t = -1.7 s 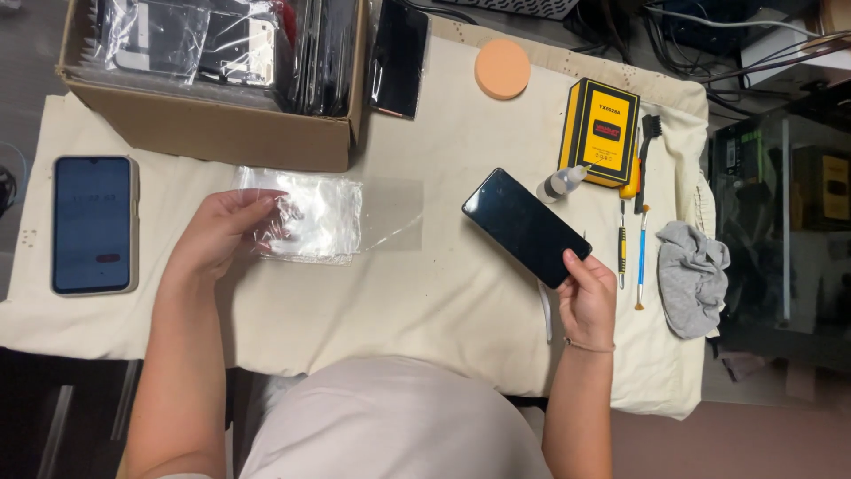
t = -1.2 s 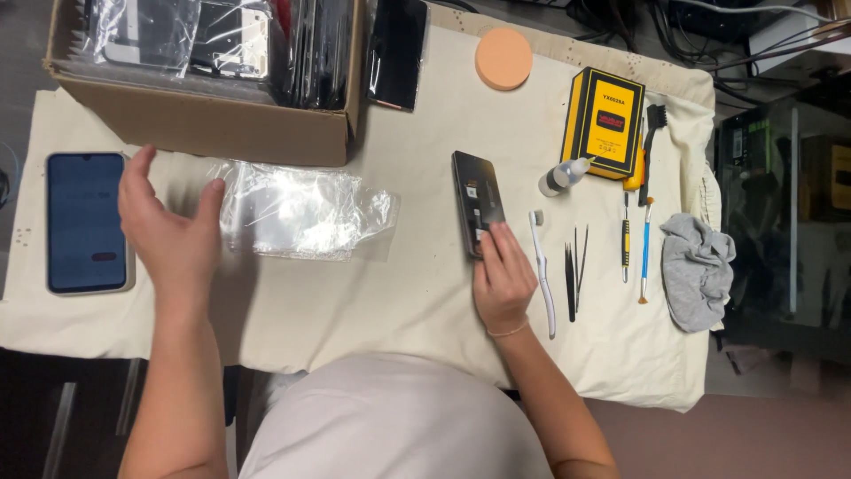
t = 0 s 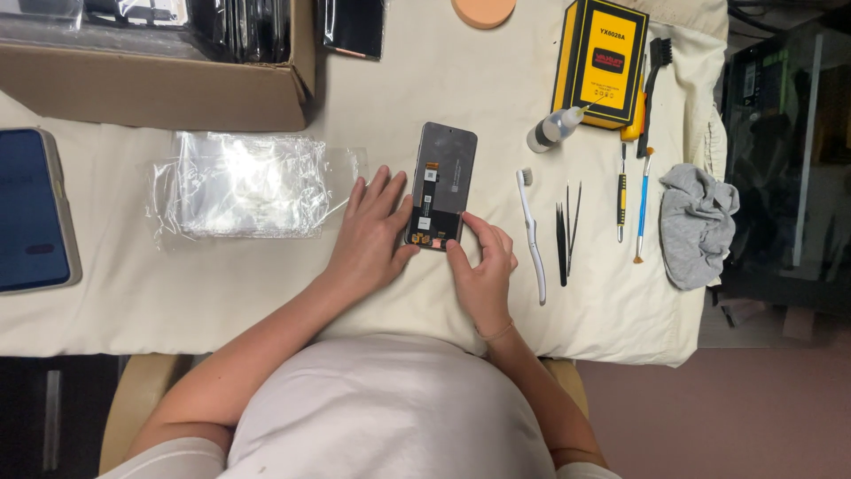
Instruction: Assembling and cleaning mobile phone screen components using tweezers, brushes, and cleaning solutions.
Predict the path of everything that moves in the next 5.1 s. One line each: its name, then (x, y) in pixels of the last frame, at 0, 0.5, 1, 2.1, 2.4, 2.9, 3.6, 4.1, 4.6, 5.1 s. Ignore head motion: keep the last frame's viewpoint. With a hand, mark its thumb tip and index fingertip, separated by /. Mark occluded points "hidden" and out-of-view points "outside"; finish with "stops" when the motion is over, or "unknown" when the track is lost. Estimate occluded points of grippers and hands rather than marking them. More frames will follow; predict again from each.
phone screen panel: (440, 186) (452, 196) (459, 241) (442, 193) stops
black tweezers: (561, 246) (561, 246) (561, 246) (516, 213) (558, 211) (464, 207) (407, 208) (405, 210) stops
black tweezers: (572, 228) (572, 228) (572, 228) (572, 228) (574, 209) (501, 205) (490, 199) (488, 199) (483, 193) (483, 165)
left hand: (419, 249)/(410, 199) (434, 254)/(415, 184) (441, 198)/(469, 190) (431, 264)/(423, 228) (433, 257)/(425, 222) (456, 224)/(476, 195) (397, 210)/(401, 219) stops
right hand: (451, 241)/(466, 214) (495, 246)/(507, 204) (432, 264)/(475, 229) (525, 219)/(516, 205) (545, 214)/(564, 212) (463, 212)/(471, 205) (487, 205)/(486, 202) (485, 203)/(484, 203) (483, 199)/(480, 199) (484, 169)/(483, 171)

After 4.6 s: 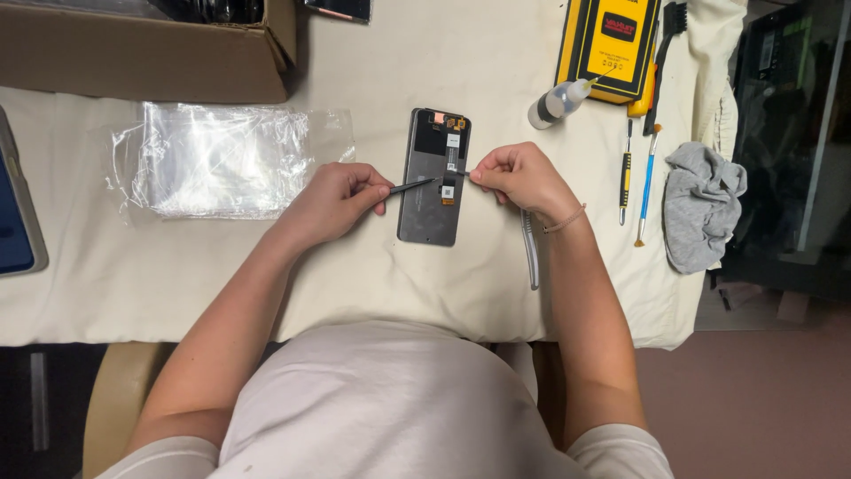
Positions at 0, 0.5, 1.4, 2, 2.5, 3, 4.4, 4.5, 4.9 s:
black tweezers: (479, 176) (479, 145) (491, 198) (484, 209) stops
left hand: (385, 191)/(389, 201) (385, 195)/(387, 206) (386, 195)/(387, 207) (387, 195)/(388, 207) (387, 194)/(388, 208) (387, 195)/(388, 207) (393, 203)/(401, 199) stops
right hand: (478, 181)/(475, 181) (481, 148)/(479, 150) (490, 207)/(490, 199) (484, 216)/(483, 210) (484, 216)/(482, 208) (481, 217)/(478, 212) (473, 208)/(474, 210) stops

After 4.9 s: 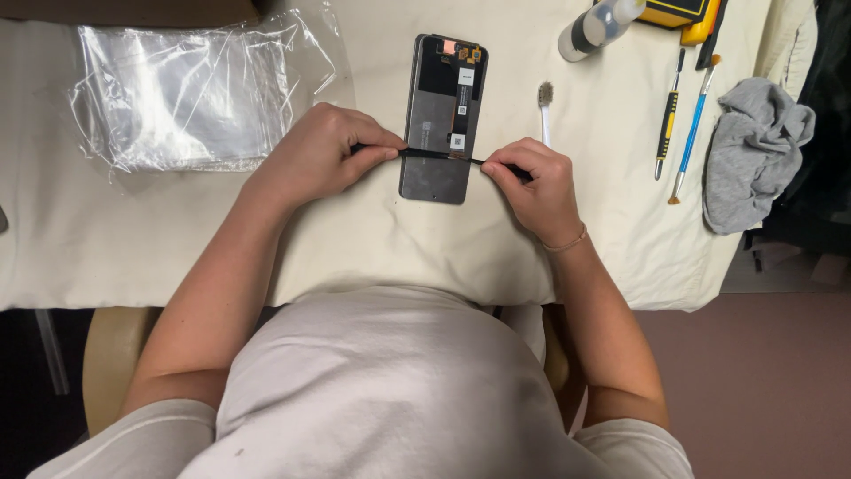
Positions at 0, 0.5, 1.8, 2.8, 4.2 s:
black tweezers: (503, 166) (505, 168) (513, 135) (529, 149) (524, 160)
right hand: (487, 160)/(487, 164) (487, 162)/(487, 164) (527, 152)/(522, 103) (496, 140)/(478, 147) (491, 143)/(473, 149)

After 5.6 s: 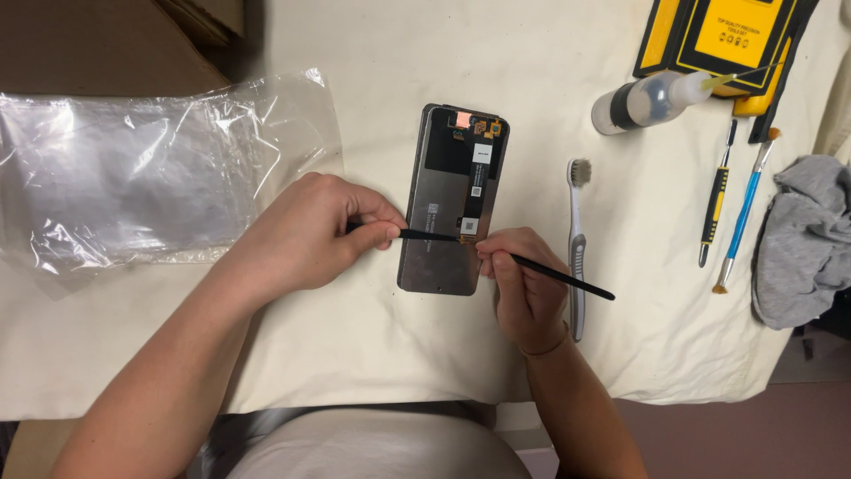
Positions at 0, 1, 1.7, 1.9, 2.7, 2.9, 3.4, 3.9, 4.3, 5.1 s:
black tweezers: (402, 233) (400, 234) (399, 233) (400, 234) (378, 128) (390, 135) (393, 130) stops
black tweezers: (544, 270) (545, 269) (549, 261) (546, 261) (544, 238) (546, 235) (548, 233) (564, 175) (544, 163) (542, 168)
left hand: (391, 234)/(397, 240) (386, 234)/(397, 238) (389, 236)/(398, 238) (387, 236)/(397, 240) (365, 132)/(369, 157) (375, 138)/(377, 166) (371, 138)/(375, 162) (375, 124)/(382, 134) (375, 128)/(384, 125) (376, 128)/(385, 127)
right hand: (504, 248)/(479, 247) (504, 246)/(481, 250) (512, 240)/(488, 252) (508, 241)/(486, 252) (511, 211)/(486, 214) (511, 212)/(486, 213) (512, 212)/(489, 212) (520, 161)/(507, 140) (497, 149)/(485, 152) (501, 153)/(486, 156)

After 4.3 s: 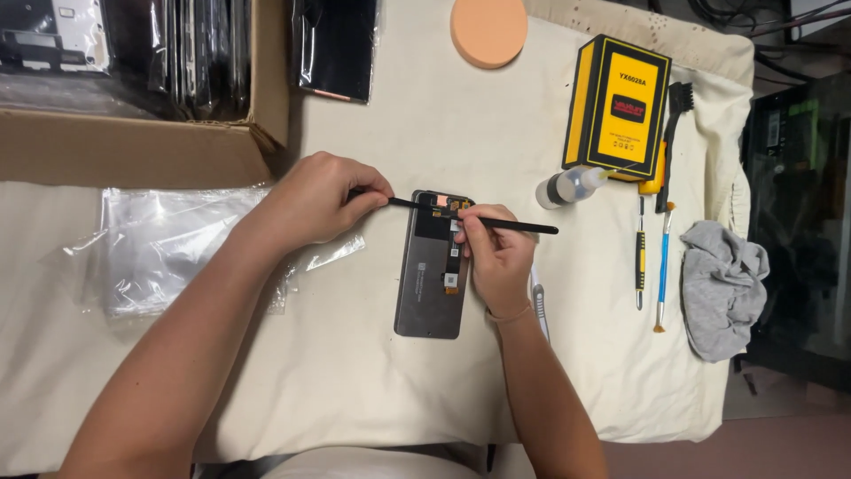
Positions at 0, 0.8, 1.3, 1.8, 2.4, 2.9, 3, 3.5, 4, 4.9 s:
black tweezers: (504, 224) (503, 227) (504, 226) (505, 224) (500, 226) (528, 221) (527, 220) (529, 223) (519, 224) (506, 232)
right hand: (469, 215)/(460, 217) (472, 218)/(461, 221) (473, 218)/(462, 218) (474, 216)/(463, 218) (470, 218)/(459, 220) (499, 210)/(487, 207) (498, 208)/(487, 207) (499, 210)/(489, 209) (488, 211)/(478, 210) (474, 219)/(466, 219)

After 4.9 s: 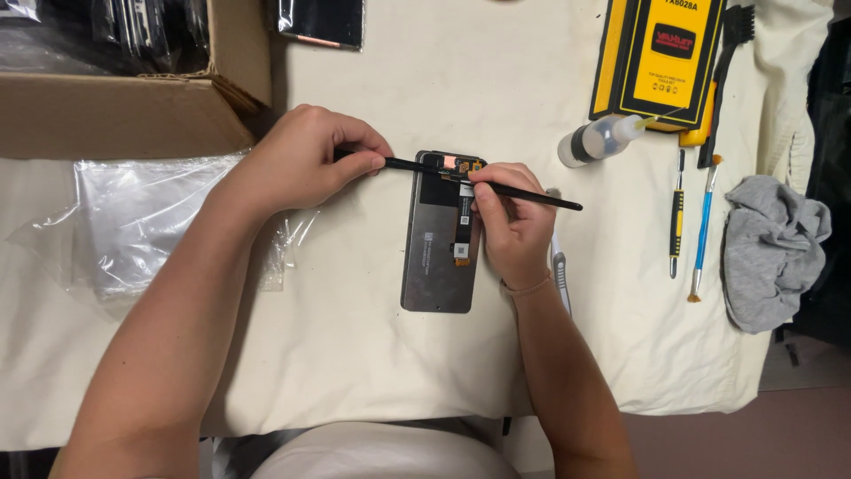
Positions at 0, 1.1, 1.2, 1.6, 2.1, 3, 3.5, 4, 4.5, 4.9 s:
black tweezers: (391, 162) (376, 169) (378, 166) (378, 153) (399, 156) (398, 156) (398, 156) (398, 156) (394, 167) (362, 213)
black tweezers: (521, 194) (520, 186) (522, 182) (527, 174) (528, 175) (517, 184) (518, 183) (519, 183) (576, 216) (623, 260)
left hand: (377, 165)/(384, 164) (358, 171)/(366, 175) (358, 168)/(367, 169) (367, 152)/(377, 156) (387, 153)/(398, 158) (388, 149)/(396, 157) (387, 149)/(395, 157) (388, 149)/(397, 158) (381, 166)/(388, 170) (344, 229)/(354, 209)
right hand: (484, 181)/(475, 181) (485, 175)/(474, 178) (485, 170)/(472, 174) (491, 165)/(476, 170) (490, 166)/(476, 170) (485, 172)/(470, 174) (484, 171)/(472, 174) (485, 170)/(472, 174) (533, 208)/(518, 219) (600, 265)/(618, 300)

